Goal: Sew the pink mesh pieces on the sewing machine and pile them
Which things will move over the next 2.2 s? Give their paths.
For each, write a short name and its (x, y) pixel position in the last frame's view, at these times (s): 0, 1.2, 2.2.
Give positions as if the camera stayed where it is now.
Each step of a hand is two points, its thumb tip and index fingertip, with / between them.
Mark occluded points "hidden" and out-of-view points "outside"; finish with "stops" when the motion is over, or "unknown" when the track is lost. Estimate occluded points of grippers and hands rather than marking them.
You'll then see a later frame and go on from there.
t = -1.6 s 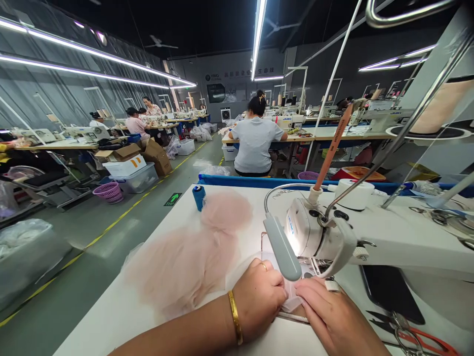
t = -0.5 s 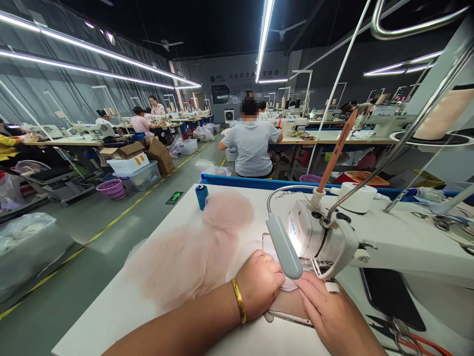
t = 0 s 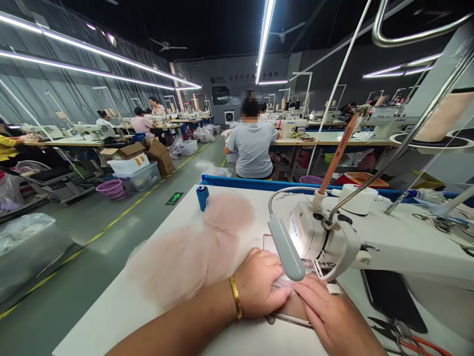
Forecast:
pink mesh piece: (285, 283) (297, 298) (292, 293)
left hand: (289, 293)/(284, 279) (301, 335)/(291, 313) (292, 304)/(285, 298)
right hand: (311, 296)/(291, 282) (321, 306)/(301, 297) (320, 305)/(297, 293)

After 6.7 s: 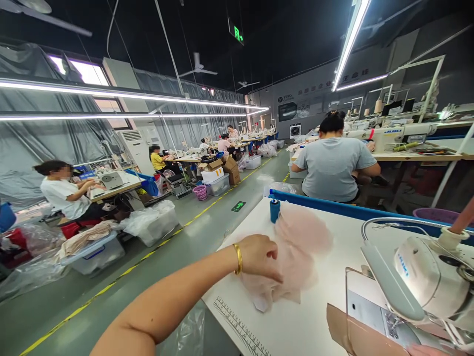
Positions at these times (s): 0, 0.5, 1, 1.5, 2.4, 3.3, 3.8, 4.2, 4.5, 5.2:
pink mesh piece: hidden (286, 283) (348, 332) (346, 354) outside outside outside outside outside outside
left hand: (279, 279)/(273, 260) (291, 293)/(288, 276) outside (330, 317)/(333, 313) outside/(374, 335) outside/(393, 344) (406, 353)/(386, 349) outside outside outside/(397, 353)

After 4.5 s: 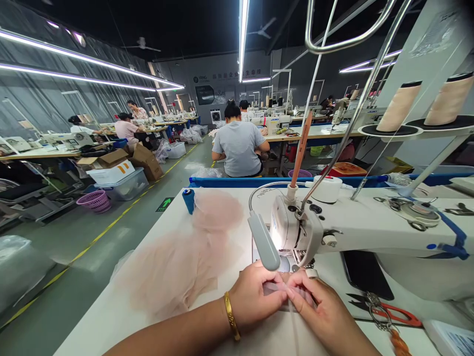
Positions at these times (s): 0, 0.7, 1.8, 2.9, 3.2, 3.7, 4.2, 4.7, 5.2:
left hand: (286, 296)/(280, 296) (288, 300)/(280, 292) (288, 304)/(278, 296) (291, 293)/(296, 290) (290, 291)/(298, 290) (288, 295)/(296, 288) (290, 298)/(283, 293) (293, 301)/(285, 293) (291, 297)/(281, 291)
right hand: (289, 287)/(290, 299) (290, 289)/(290, 301) (289, 290)/(293, 304) (291, 288)/(289, 286) (289, 291)/(287, 290) (292, 290)/(292, 296) stops

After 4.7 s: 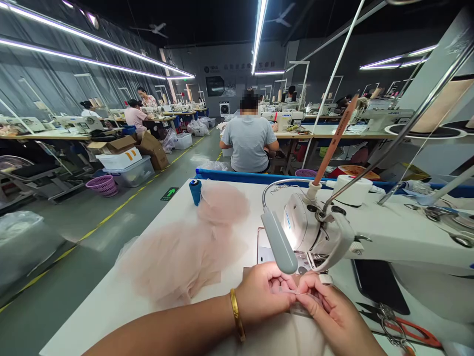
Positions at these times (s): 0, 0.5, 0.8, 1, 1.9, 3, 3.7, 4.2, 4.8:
pink mesh piece: (296, 301) (296, 299) (295, 298) (295, 299) (299, 325) (291, 293) (289, 290) (288, 305) (292, 274)
left hand: (300, 303)/(291, 293) (299, 299)/(288, 291) (298, 300)/(288, 293) (300, 300)/(287, 292) (307, 326)/(286, 328) (283, 286)/(279, 287) (285, 290)/(282, 277) (275, 310)/(277, 302) (274, 280)/(282, 282)
right hand: (299, 290)/(299, 299) (302, 287)/(299, 297) (300, 288)/(293, 286) (299, 288)/(297, 297) (305, 310)/(310, 332) (300, 285)/(283, 274) (303, 282)/(287, 269) (298, 311)/(293, 311) (305, 277)/(294, 267)

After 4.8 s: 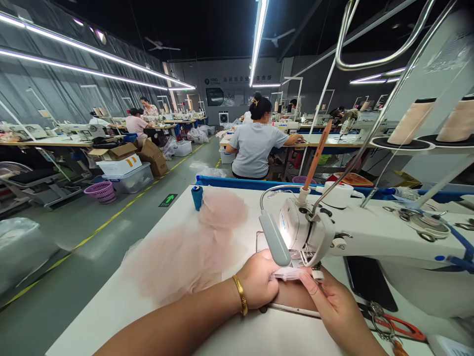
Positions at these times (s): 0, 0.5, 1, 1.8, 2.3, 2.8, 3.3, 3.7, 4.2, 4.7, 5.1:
pink mesh piece: (289, 274) (291, 275) (290, 278) (286, 291) (284, 278) (285, 291) (284, 285) (286, 288) (284, 285) (281, 278) (280, 271)
left hand: (272, 280)/(279, 282) (280, 278)/(285, 282) (282, 285)/(282, 288) (282, 296)/(275, 296) (283, 277)/(280, 283) (275, 298)/(274, 302) (275, 288)/(271, 292) (277, 292)/(274, 297) (276, 287)/(273, 291) (275, 276)/(270, 280) (280, 283)/(276, 268)
right hand: (300, 277)/(291, 268) (302, 281)/(294, 278) (303, 284)/(295, 285) (298, 294)/(294, 301) (294, 280)/(284, 280) (294, 303)/(288, 308) (300, 293)/(289, 294) (305, 293)/(288, 293) (301, 290)/(287, 289) (297, 283)/(284, 269) (297, 278)/(286, 265)

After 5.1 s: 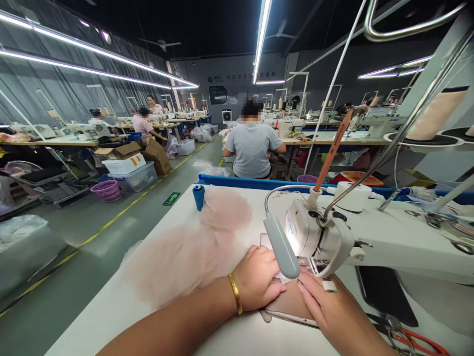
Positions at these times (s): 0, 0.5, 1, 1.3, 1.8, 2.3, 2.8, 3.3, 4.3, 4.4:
pink mesh piece: (285, 277) (285, 295) (291, 303) (293, 304) (291, 300) (292, 301) (289, 297) (290, 295) (293, 290) (296, 289)
left hand: (286, 290)/(281, 273) (300, 334)/(272, 300) (289, 309)/(282, 302) (288, 310)/(282, 307) (288, 305)/(281, 299) (286, 303)/(280, 301) (282, 294)/(278, 293) (286, 309)/(280, 301) (289, 291)/(286, 290) (288, 299)/(281, 303)
right hand: (304, 285)/(292, 270) (306, 304)/(287, 293) (312, 305)/(290, 301) (315, 307)/(294, 302) (313, 301)/(289, 290) (316, 307)/(293, 299) (314, 302)/(293, 293) (309, 310)/(290, 307) (305, 295)/(295, 290) (304, 301)/(295, 302)

